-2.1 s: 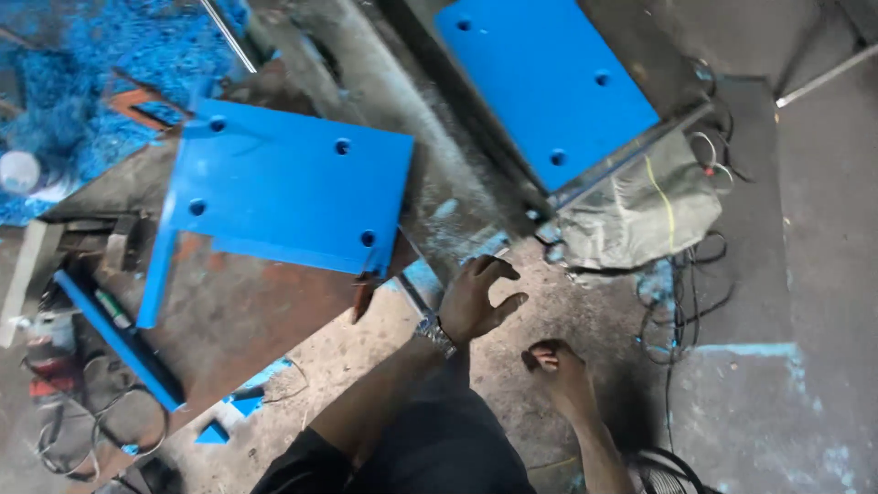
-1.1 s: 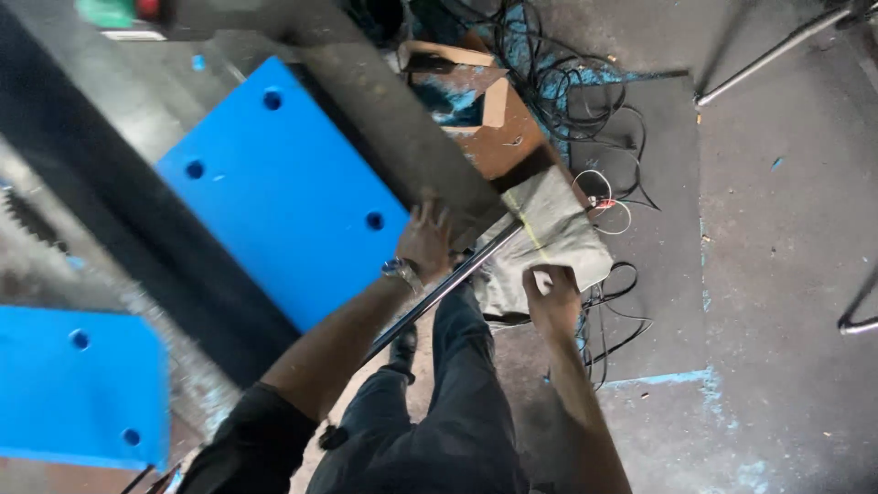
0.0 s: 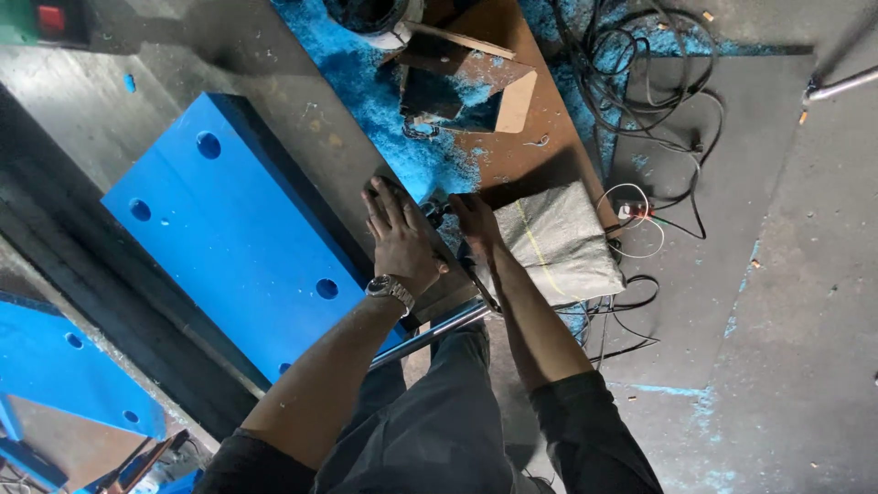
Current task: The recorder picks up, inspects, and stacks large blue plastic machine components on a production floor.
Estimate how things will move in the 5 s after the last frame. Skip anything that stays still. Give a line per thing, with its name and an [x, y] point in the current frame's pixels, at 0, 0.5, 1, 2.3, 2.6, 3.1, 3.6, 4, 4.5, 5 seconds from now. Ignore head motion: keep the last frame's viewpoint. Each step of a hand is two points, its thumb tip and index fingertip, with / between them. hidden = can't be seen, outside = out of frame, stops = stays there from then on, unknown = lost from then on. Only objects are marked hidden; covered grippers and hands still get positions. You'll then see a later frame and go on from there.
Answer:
blue plastic plate with four holes: [62, 364] [62, 364] [62, 364] [62, 364] [57, 374] [47, 355] [40, 347] [44, 340] [38, 346] [33, 347]
rusty metal sliding saw table: [69, 439] [69, 439] [69, 439] [69, 439] [69, 439] outside outside outside outside outside
left hand: [451, 271]/[400, 193] [445, 263]/[393, 191] [450, 322]/[428, 294] outside outside/[11, 475] [36, 402]/outside [31, 406]/outside [32, 404]/outside [5, 412]/outside outside
right hand: [443, 194]/[451, 202] [459, 205]/[461, 190] [528, 235]/[529, 236] outside [127, 470]/[109, 448] [133, 436]/[108, 414] [124, 433]/[100, 402] [125, 429]/[99, 399] [129, 424]/[104, 392] [129, 419]/[99, 390]

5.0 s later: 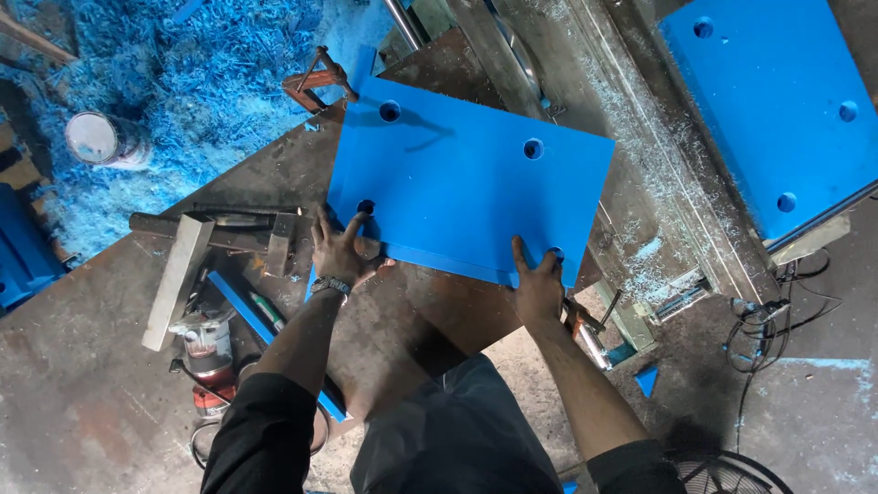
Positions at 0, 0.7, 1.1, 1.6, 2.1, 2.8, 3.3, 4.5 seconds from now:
blue plastic plate with four holes: [466, 181] [462, 175] [465, 173] [462, 169] [458, 166] [454, 161] [455, 157] [442, 124]
rusty metal sliding saw table: [254, 309] [255, 308] [257, 307] [255, 303] [254, 304] [251, 301] [254, 299] [252, 290]
left hand: [388, 262]/[365, 215] [382, 256]/[360, 210] [382, 253]/[361, 206] [381, 250]/[356, 204] [379, 247]/[354, 203] [379, 246]/[350, 200] [376, 242]/[349, 196] [364, 217]/[336, 170]
right hand: [506, 285]/[517, 237] [504, 277]/[514, 230] [504, 276]/[515, 228] [501, 272]/[511, 223] [501, 267]/[509, 219] [498, 262]/[507, 215] [498, 261]/[505, 210] [491, 224]/[499, 172]

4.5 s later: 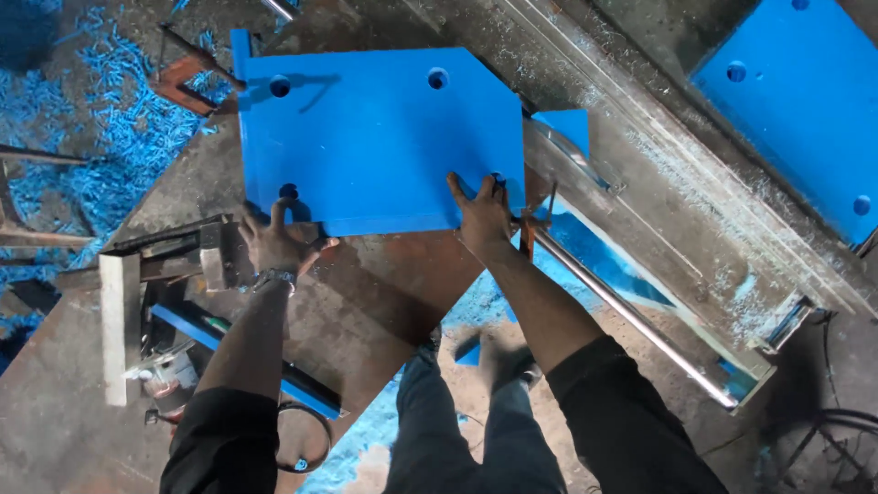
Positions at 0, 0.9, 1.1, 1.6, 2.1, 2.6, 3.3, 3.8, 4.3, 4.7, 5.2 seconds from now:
blue plastic plate with four holes: [381, 140] [407, 112] stops
rusty metal sliding saw table: [219, 336] [175, 251] stops
left hand: [325, 244]/[287, 203] outside outside outside outside outside outside outside outside outside [843, 389]/[815, 396]
right hand: [456, 229]/[452, 177] [619, 484]/[613, 482] outside [755, 472]/[741, 468] outside outside [833, 111]/[823, 111] outside outside outside [824, 370]/[806, 361]

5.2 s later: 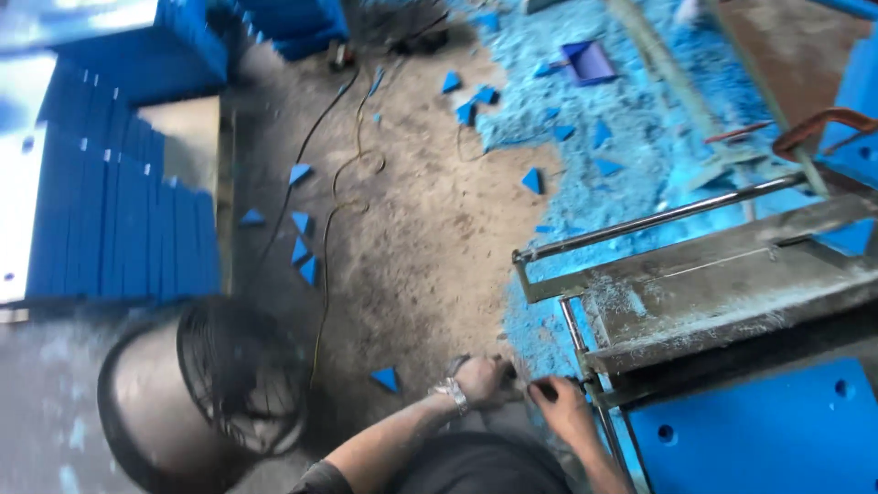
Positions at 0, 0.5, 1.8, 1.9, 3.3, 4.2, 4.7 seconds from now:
left hand: [512, 396]/[502, 377] [522, 318]/[508, 310] [447, 198]/[447, 199] [450, 188]/[450, 190] [714, 64]/[705, 67] [814, 144]/[854, 135] [817, 154]/[871, 147]
right hand: [531, 394]/[534, 389] [573, 312]/[579, 313] [451, 232]/[460, 234] [450, 210]/[460, 215] [712, 80]/[709, 96] outside outside

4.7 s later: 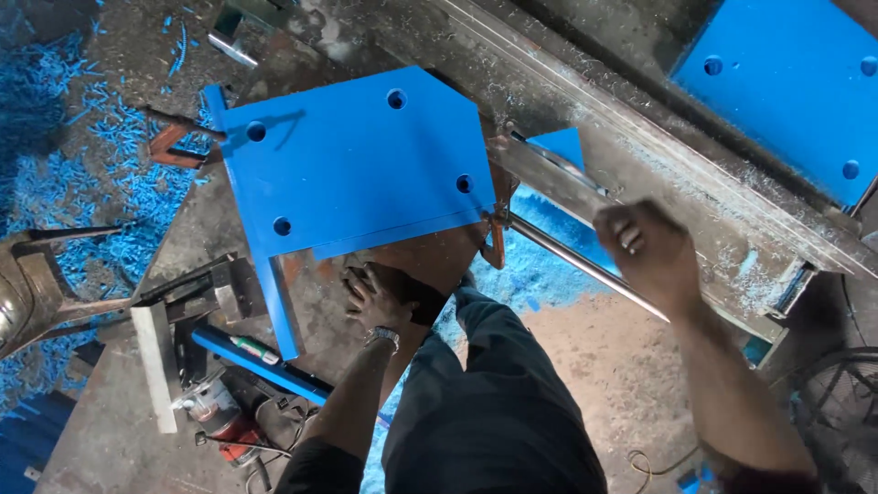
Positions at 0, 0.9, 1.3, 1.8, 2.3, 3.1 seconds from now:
triangular blue plastic offcut: [562, 145] [534, 144] [554, 144] [487, 232] hidden hidden
left hand: [409, 307]/[364, 267] [418, 318]/[365, 281] [420, 316]/[369, 277] [404, 307]/[375, 291] outside [252, 332]/[244, 327]
right hand: [593, 223]/[604, 220] [533, 157]/[543, 136] [543, 149]/[548, 133] [499, 211]/[489, 186] [394, 472]/[395, 451] [439, 178]/[462, 169]

